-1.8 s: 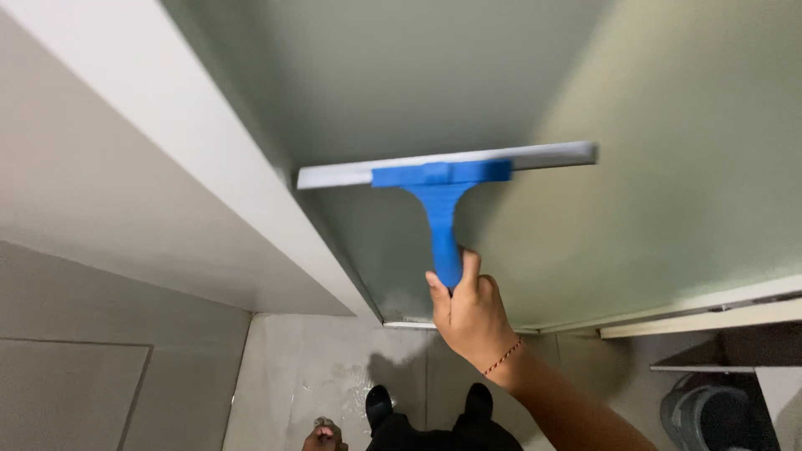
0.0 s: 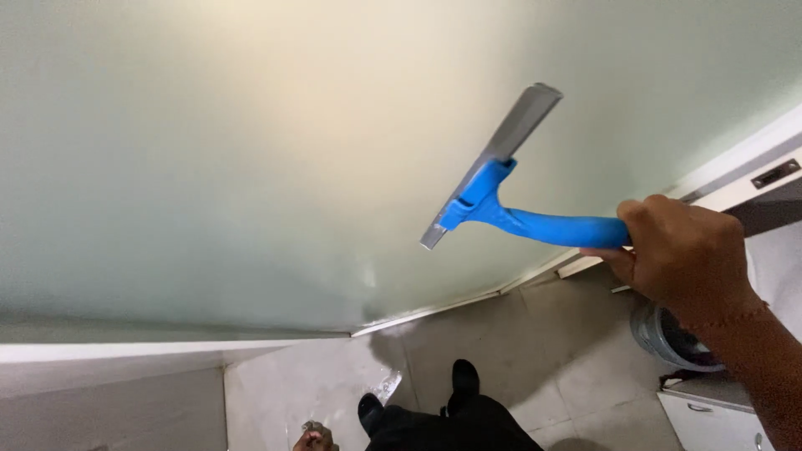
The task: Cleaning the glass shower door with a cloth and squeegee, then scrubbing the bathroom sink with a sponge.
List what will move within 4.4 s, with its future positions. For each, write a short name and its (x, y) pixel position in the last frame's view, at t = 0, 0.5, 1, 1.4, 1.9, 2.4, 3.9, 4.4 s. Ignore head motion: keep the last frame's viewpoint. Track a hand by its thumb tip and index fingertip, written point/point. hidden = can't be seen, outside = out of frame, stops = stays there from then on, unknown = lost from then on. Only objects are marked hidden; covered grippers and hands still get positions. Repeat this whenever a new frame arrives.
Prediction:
blue squeegee: (514, 220) (613, 198) (592, 236) (546, 279) (516, 279) (486, 272) (315, 325) (339, 316)
grey-beige cloth: hidden hidden (331, 429) (317, 445) (315, 448) outside outside outside
right hand: (586, 244)/(637, 217) (638, 236)/(659, 225) (576, 278)/(562, 290) (543, 305)/(516, 314) (519, 296)/(501, 304) (477, 303)/(441, 305) (353, 339)/(359, 325) (374, 311)/(383, 295)

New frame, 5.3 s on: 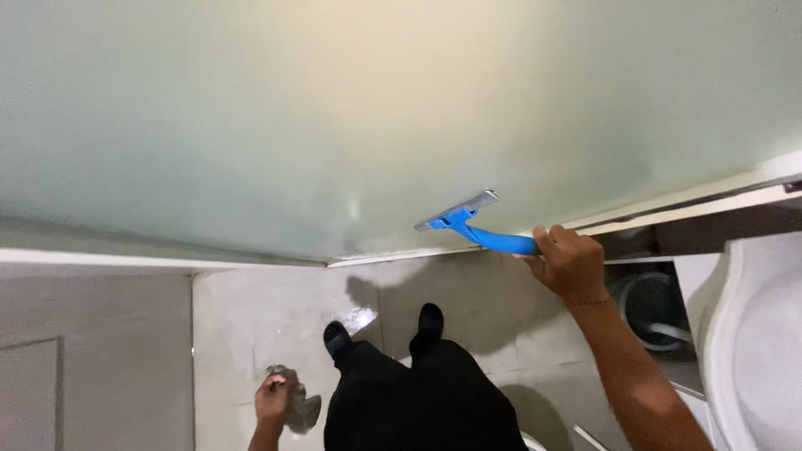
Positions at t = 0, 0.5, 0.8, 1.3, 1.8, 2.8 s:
blue squeegee: (482, 237) (535, 235) (526, 239) (476, 250) (432, 249) (354, 245)
grey-beige cloth: (296, 401) (300, 394) (290, 390) (270, 401) (257, 394) (246, 395)
left hand: (290, 379)/(287, 380) (294, 369)/(292, 372) (281, 368)/(283, 368) (267, 380)/(265, 379) (253, 372)/(253, 370) (244, 380)/(241, 380)
right hand: (515, 248)/(541, 231) (538, 255)/(537, 253) (504, 254)/(494, 254) (463, 264)/(436, 262) (409, 267)/(381, 264) (315, 274)/(325, 265)

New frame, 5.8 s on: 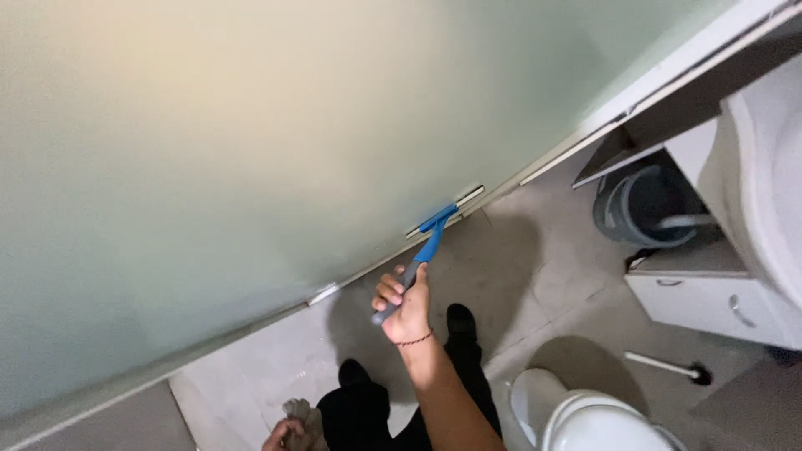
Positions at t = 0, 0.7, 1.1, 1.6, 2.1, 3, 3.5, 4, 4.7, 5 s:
blue squeegee: (434, 239) (223, 328) (305, 276) (405, 231) (443, 292) (615, 352) outside outside outside outside
grey-beige cloth: (305, 423) outside outside (370, 450) (373, 421) (540, 383) outside outside outside outside
left hand: (310, 433)/(306, 428) outside outside (358, 447)/outside (364, 416)/(356, 425) (597, 334)/(585, 295) outside outside outside outside
right hand: (428, 265)/(405, 272) (163, 372)/(151, 375) (297, 299)/(303, 284) (400, 249)/(407, 240) (471, 302)/(475, 290) (669, 395)/(685, 410) outside outside outside outside

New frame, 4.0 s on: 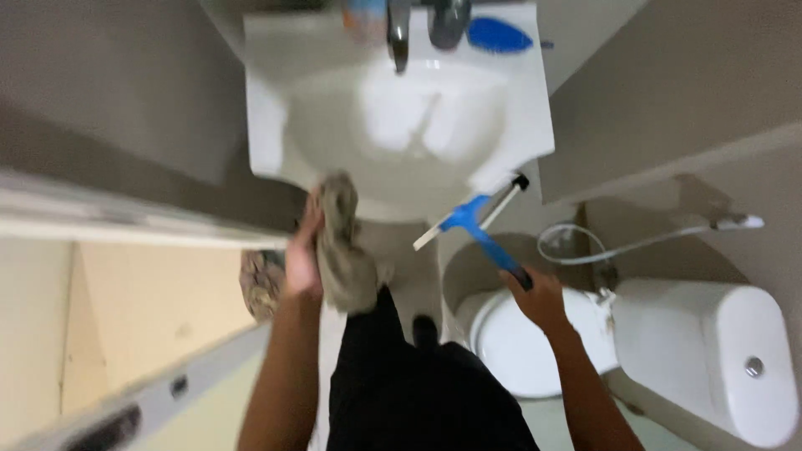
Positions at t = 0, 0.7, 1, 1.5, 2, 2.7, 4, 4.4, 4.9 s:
blue squeegee: (482, 238) (421, 174) (345, 98) (328, 104) stops
grey-beige cloth: (345, 248) (351, 248) (367, 256) (365, 291) (373, 250) (544, 132) (561, 67) stops
blue scrub brush: (499, 35) (499, 35) (499, 35) (499, 35) (499, 35) (578, 122) (438, 196) (401, 184) (445, 154)
left hand: (323, 207)/(337, 193) (334, 206)/(335, 189) (354, 226)/(350, 204) (348, 265)/(335, 246) (362, 218)/(344, 204) (552, 93)/(525, 82) (326, 210)/(336, 216) (322, 194)/(328, 193) (322, 206)/(338, 206)
right hand: (502, 280)/(523, 294) (449, 205)/(448, 209) (369, 133)/(374, 138) (327, 154)/(331, 146) (465, 145)/(464, 140) (568, 117)/(586, 98) (445, 200)/(424, 186) (408, 188)/(398, 169) (434, 169)/(439, 153)

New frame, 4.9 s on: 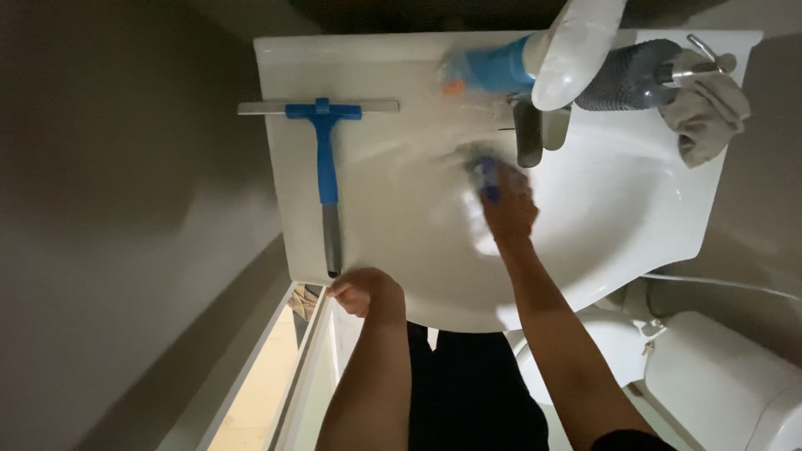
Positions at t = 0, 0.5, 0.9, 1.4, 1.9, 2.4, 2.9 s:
blue scrub brush: (486, 178) (446, 264) (465, 279) (477, 251) (487, 175) (433, 227) (486, 235)
right hand: (473, 211)/(480, 183) (458, 240)/(466, 207) (463, 247)/(462, 213) (473, 258)/(460, 229) (446, 242)/(439, 215) (441, 251)/(423, 229) (496, 251)/(475, 246)

